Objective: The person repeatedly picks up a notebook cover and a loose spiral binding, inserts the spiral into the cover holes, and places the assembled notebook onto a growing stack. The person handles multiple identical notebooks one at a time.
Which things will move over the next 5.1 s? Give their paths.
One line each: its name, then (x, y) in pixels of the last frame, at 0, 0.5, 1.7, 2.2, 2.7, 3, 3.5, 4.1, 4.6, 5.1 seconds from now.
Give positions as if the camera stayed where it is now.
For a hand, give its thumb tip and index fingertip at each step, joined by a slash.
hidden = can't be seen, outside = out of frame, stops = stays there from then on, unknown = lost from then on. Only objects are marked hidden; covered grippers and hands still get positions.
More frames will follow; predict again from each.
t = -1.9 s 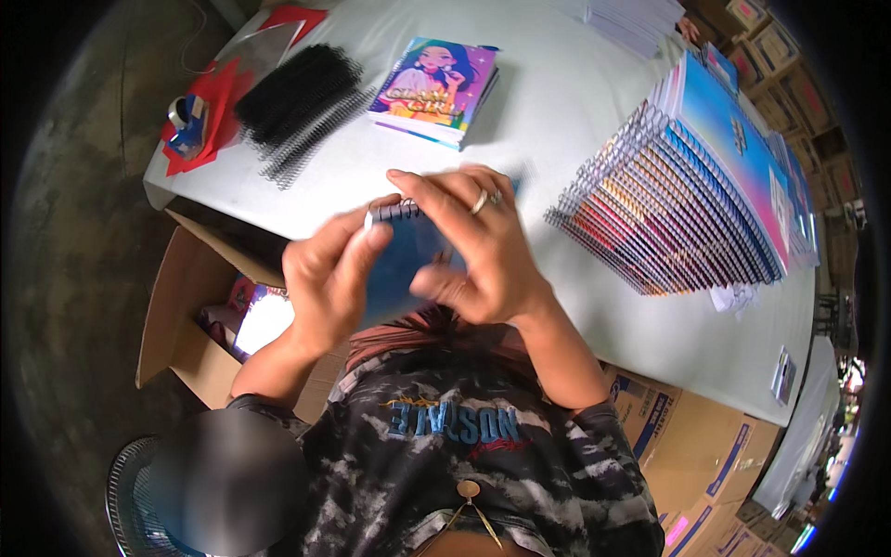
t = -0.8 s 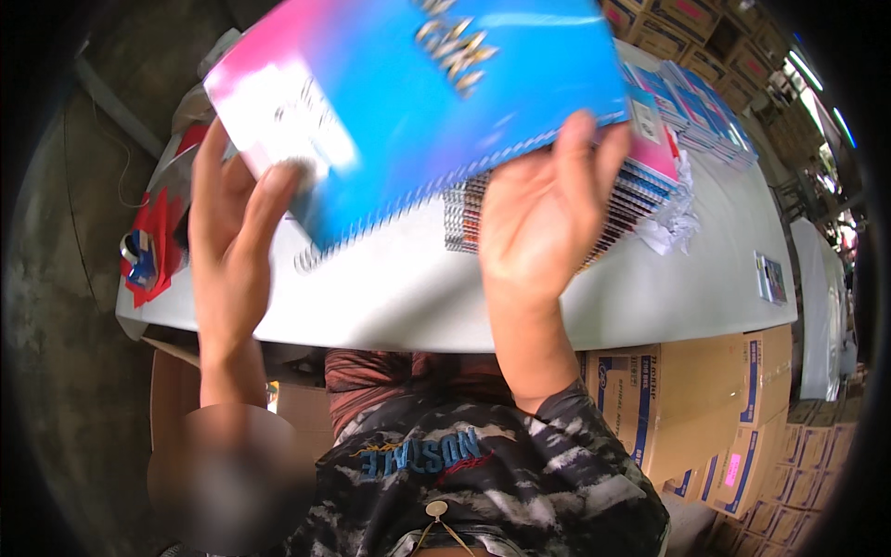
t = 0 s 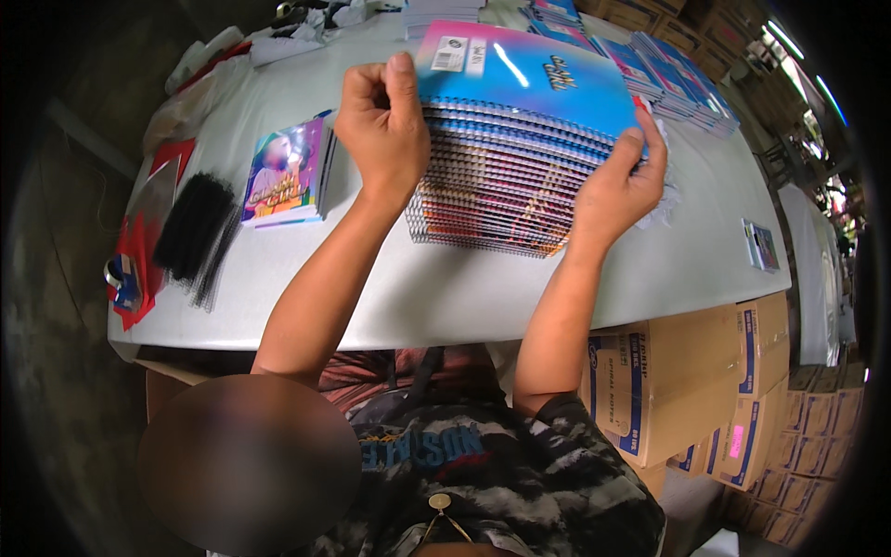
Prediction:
Glam Girl notebook: (285, 170) (285, 199) (358, 275) (344, 280) (349, 262) (347, 266) (348, 268) (341, 284) (321, 317) (314, 324)
black spiral coil: hidden hidden hidden (222, 249) (246, 279) (242, 289) (233, 275) (248, 266) (223, 298) (247, 308)
left hand: (400, 59)/(406, 82) (290, 244)/(294, 217) (322, 292)/(319, 280) (221, 235)/(215, 235) (263, 255)/(272, 262) (248, 234)/(268, 262) (274, 247)/(265, 233) (266, 284)/(265, 264) (276, 294)/(205, 276) (287, 352)/(226, 308)
right hand: (635, 131)/(643, 114) (444, 246)/(430, 223) (389, 268)/(390, 263) (387, 274)/(376, 253) (397, 260)/(389, 240) (395, 266)/(381, 247) (395, 272)/(380, 253) (384, 293)/(358, 272) (377, 335)/(339, 312) (359, 342)/(338, 318)

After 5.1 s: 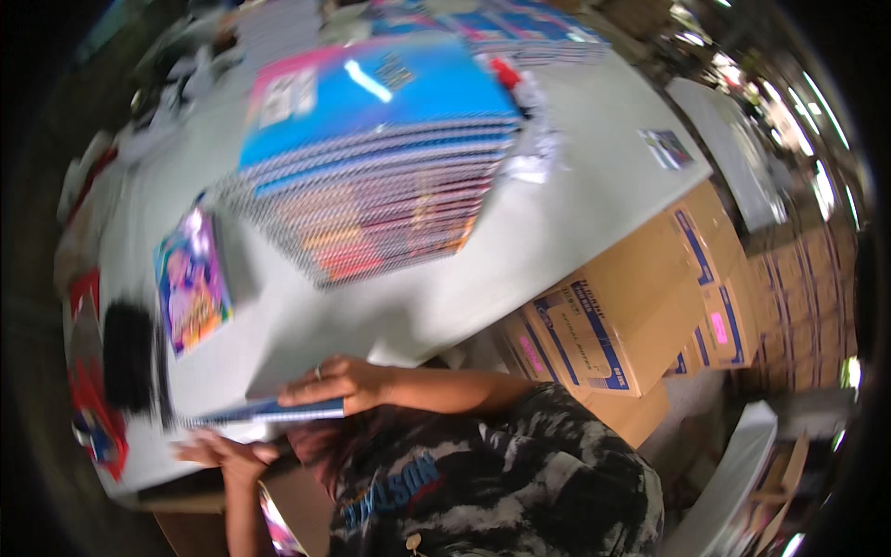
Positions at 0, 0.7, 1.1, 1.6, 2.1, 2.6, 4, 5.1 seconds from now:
Glam Girl notebook: (267, 412) (264, 410) (281, 395) (277, 399) (236, 379) (198, 385) outside hidden
black spiral coil: (202, 422) (207, 422) (210, 392) (217, 401) (233, 367) (203, 371) (302, 39) hidden
left hand: (257, 447)/(184, 431) (277, 425)/(200, 393) (334, 422)/(269, 378) (329, 433)/(266, 386) (363, 437)/(312, 382) (295, 420)/(218, 389) unknown
right hand: (316, 409)/(287, 396) (308, 397)/(282, 388) (304, 389)/(277, 379) (299, 396)/(268, 386) (287, 387)/(262, 361) (265, 444)/(218, 373) (536, 20)/outside unknown

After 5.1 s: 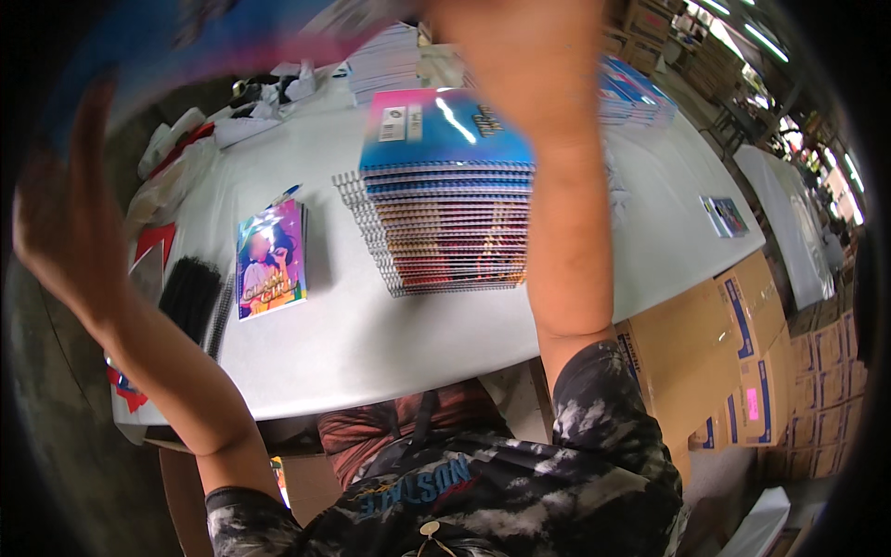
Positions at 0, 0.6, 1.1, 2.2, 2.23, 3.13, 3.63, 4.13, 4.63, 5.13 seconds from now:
Glam Girl notebook: (251, 35) (471, 120) (463, 125) (447, 126) stops
Glam Girl notebook: (271, 259) (271, 259) (271, 259) (349, 329) (349, 324) (358, 319) (355, 313) (355, 313) (352, 318) (351, 336)
black spiral coil: hidden hidden hidden hidden hidden (220, 334) (232, 341) (252, 346) (241, 339) (240, 340)
right hand: outside (592, 111)/(556, 107) (582, 143)/(562, 133) (371, 330)/(364, 318) (372, 328)/(366, 315) (393, 317)/(383, 301) (392, 309)/(382, 291) (391, 307)/(379, 291) (386, 317)/(374, 302) (389, 329)/(366, 318)

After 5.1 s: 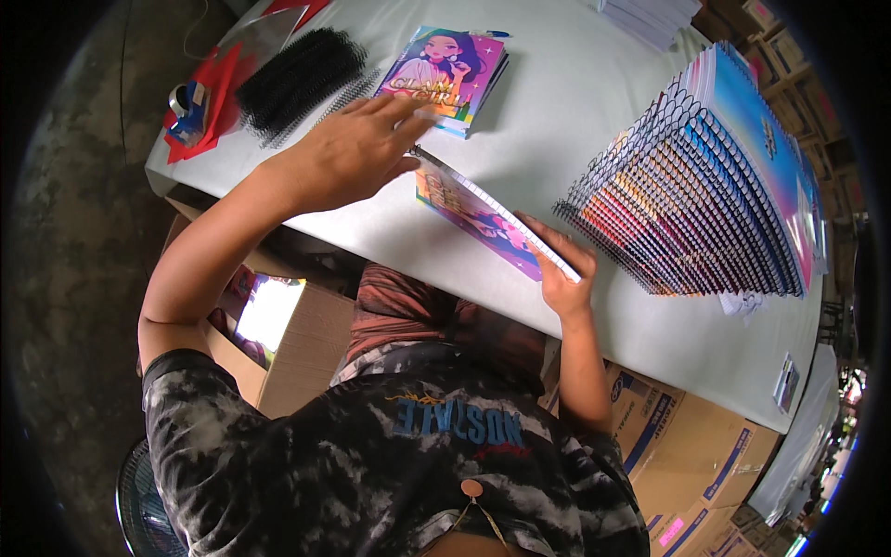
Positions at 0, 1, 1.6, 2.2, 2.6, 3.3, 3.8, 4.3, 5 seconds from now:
Glam Girl notebook: (487, 219) (454, 254) (433, 256) (434, 253) (444, 266) (412, 202) (431, 274) (428, 270) (659, 46)
black spiral coil: (362, 146) (339, 180) (354, 202) (375, 214) (373, 194) (405, 187) (488, 232) (512, 250) (621, 136)
left hand: (409, 159)/(417, 136) (405, 235)/(362, 152) (425, 284)/(402, 202) (441, 296)/(421, 215) (448, 319)/(436, 230) (464, 344)/(459, 267) (386, 210)/(392, 192) (402, 220)/(402, 210) (518, 31)/outside
right hand: (535, 243)/(526, 217) (496, 266)/(490, 240) (479, 277)/(472, 252) (460, 273)/(455, 248) (449, 272)/(442, 242) (441, 263)/(449, 212) (416, 211)/(419, 192) (429, 235)/(435, 218) (801, 270)/(821, 249)

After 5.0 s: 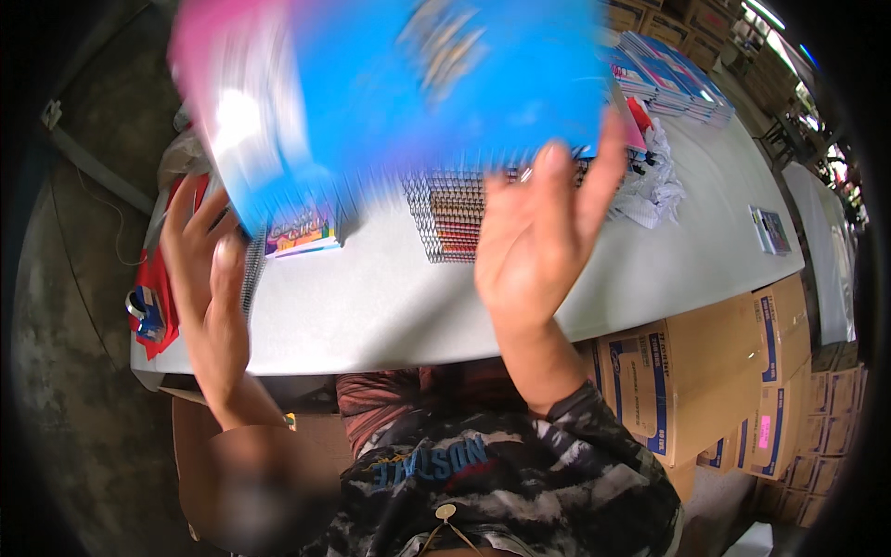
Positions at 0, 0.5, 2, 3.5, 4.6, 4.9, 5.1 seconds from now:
Glam Girl notebook: (397, 91) (543, 75) (523, 77) stops
Glam Girl notebook: (302, 230) (302, 230) (321, 251) (311, 190) (309, 197) (303, 208) (301, 211)
black spiral coil: (418, 178) (515, 117) (501, 112) stops
left hand: (233, 222)/(202, 169) (451, 76)/(429, 83) (360, 305)/(332, 267) (312, 221)/(307, 212) (298, 229)/(296, 223) (292, 232)/(289, 224) (286, 234)/(283, 226)
right hand: (558, 151)/(593, 107) (626, 131)/(657, 120) (393, 264)/(366, 283) (351, 211)/(353, 193) (356, 194)/(354, 210) (342, 207)/(350, 222) (348, 207)/(359, 224)

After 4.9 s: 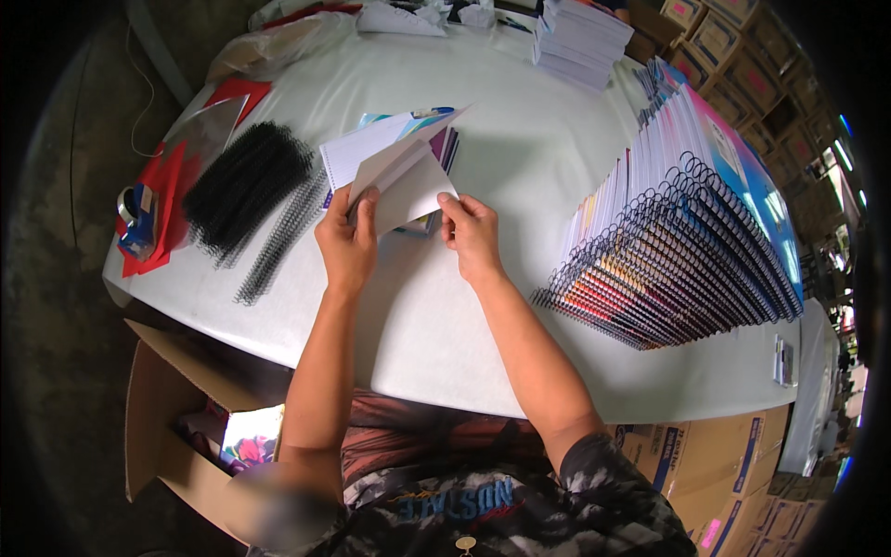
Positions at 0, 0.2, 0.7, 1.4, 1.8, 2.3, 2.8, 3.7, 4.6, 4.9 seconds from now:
Glam Girl notebook: (404, 174) (398, 176) (403, 181) (429, 173) (403, 164) (433, 418) (462, 333) (490, 332) (488, 318) (490, 323)
black spiral coil: hidden hidden hidden hidden hidden hidden hidden (272, 218) (350, 296) (349, 282)
left hand: (370, 197)/(367, 185) (362, 197)/(360, 185) (363, 196)/(360, 188) (399, 212)/(393, 192) (376, 207)/(374, 182) (346, 417)/(360, 410) (348, 353)/(338, 266) (278, 203)/(274, 202) (382, 269)/(376, 287) (381, 261)/(376, 281)
right hand: (443, 192)/(445, 214) (448, 194)/(451, 220) (459, 204)/(462, 197) (469, 197)/(456, 171) (423, 226)/(426, 179) (513, 264)/(452, 289) (511, 357)/(503, 330) (535, 347)/(532, 318) (538, 335)/(535, 313) (536, 342)/(532, 322)

